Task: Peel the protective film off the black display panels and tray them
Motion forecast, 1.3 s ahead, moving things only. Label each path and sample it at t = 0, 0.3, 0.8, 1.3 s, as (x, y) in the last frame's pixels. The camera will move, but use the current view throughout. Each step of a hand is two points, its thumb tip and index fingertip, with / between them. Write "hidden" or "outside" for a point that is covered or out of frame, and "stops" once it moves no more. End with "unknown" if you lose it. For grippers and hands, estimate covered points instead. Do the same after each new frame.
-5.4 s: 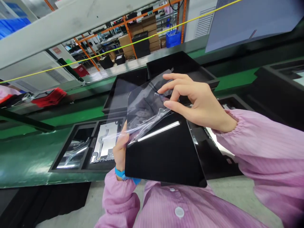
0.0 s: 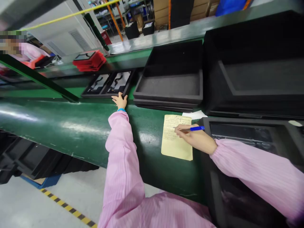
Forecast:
black two-slot foam tray: (109, 84) (107, 85) (104, 85) (101, 85)
silver-backed display panel: (120, 82) (118, 83) (114, 83) (111, 83)
silver-backed display panel: (98, 84) (97, 85) (94, 85) (91, 85)
blue-capped pen: (191, 129) (188, 133) stops
left hand: (126, 97)/(122, 94) (124, 97)/(119, 95) (121, 98)/(115, 94) (121, 98)/(111, 93)
right hand: (179, 131)/(178, 135) (177, 138)/(180, 140) stops

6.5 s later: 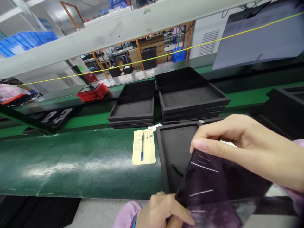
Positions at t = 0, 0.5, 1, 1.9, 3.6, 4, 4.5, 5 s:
black display panel: (221, 187) (227, 194) (211, 182) (181, 205) (205, 175) (194, 172) (193, 172) (195, 168)
clear protective film: (221, 212) (227, 220) (207, 207) (156, 214) (219, 199) hidden hidden hidden
left hand: (180, 210)/(190, 223) (177, 218)/(186, 226) (175, 197)/(182, 212) (142, 173)/(137, 192) (192, 190)/(206, 199) unknown

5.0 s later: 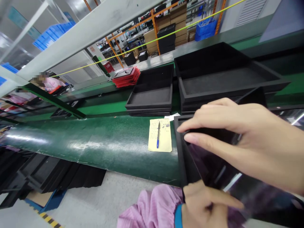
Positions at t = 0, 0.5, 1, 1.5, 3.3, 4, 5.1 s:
black display panel: (242, 168) (128, 166) (119, 179) (120, 176) hidden (189, 169) (202, 171)
clear protective film: hidden (135, 165) (121, 181) (125, 178) hidden (189, 173) (202, 174)
yellow sticker sheet: (160, 135) (158, 136) (154, 134) hidden (215, 155) (244, 176) (244, 176)
right hand: (185, 133)/(178, 136) (158, 125)/(158, 128) (147, 124)/(150, 129) unknown

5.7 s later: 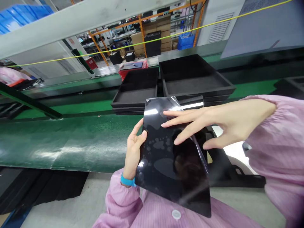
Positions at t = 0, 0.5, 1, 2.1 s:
black display panel: (172, 155) (170, 143) (175, 135) (191, 129)
clear protective film: (178, 152) (157, 110) (156, 113) (165, 95)
left hand: (148, 129)/(145, 117) (143, 115)/(143, 102) (141, 125)/(144, 115) (149, 108)/(144, 99)
right hand: (198, 144)/(178, 142) (180, 95)/(192, 105) (180, 90)/(190, 98) (187, 88)/(198, 92)

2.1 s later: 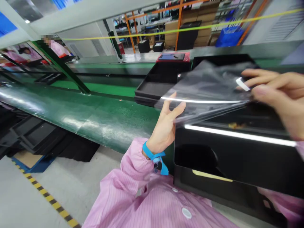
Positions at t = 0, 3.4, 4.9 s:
black display panel: (233, 139) (159, 90) hidden
black foam tray: (161, 79) (130, 81) (161, 83)
left hand: (184, 104)/(178, 93) (129, 88)/(123, 87) (166, 86)/(189, 91)
right hand: (247, 91)/(257, 99) (156, 86)/(158, 88) outside

